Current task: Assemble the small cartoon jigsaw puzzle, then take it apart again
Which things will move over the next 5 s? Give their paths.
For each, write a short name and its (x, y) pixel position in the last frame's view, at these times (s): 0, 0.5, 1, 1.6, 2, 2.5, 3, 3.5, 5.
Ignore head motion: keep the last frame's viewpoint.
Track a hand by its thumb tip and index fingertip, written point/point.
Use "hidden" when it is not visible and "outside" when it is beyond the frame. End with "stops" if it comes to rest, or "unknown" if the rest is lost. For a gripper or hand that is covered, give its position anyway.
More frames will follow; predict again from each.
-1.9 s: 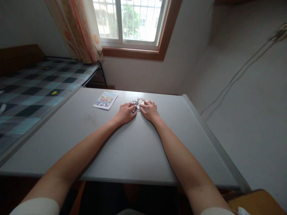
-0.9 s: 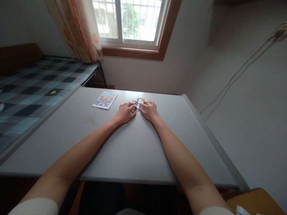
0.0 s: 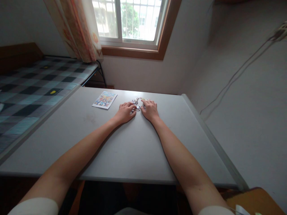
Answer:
left hand: (136, 112)/(137, 109) (136, 112)/(137, 109) (136, 112)/(137, 109) (136, 112)/(137, 109) (136, 110)/(137, 106) (136, 108)/(136, 106) (135, 107)/(135, 108) (131, 105)/(131, 106) (132, 105)/(130, 104)
right hand: (142, 106)/(141, 100) (143, 106)/(143, 99) (148, 101)/(147, 98) (148, 100)/(149, 98) (140, 102)/(141, 100) (138, 104)/(138, 102) (137, 104)/(137, 103) (150, 103)/(147, 101) (146, 100)/(145, 100)

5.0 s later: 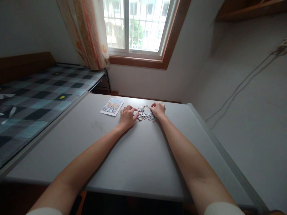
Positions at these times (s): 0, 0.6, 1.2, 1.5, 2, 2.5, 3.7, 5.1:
left hand: (138, 113)/(136, 111) (138, 114)/(137, 112) (138, 114)/(137, 113) (138, 114)/(137, 113) (140, 115)/(138, 110) (147, 121)/(142, 108) (137, 117)/(138, 111) (139, 120)/(140, 113)
right hand: (151, 108)/(151, 107) (146, 108)/(143, 106) (144, 108)/(144, 108) (145, 109)/(144, 109) (156, 110)/(155, 109) (159, 110)/(159, 105) (157, 113)/(159, 114) (153, 111)/(154, 109)

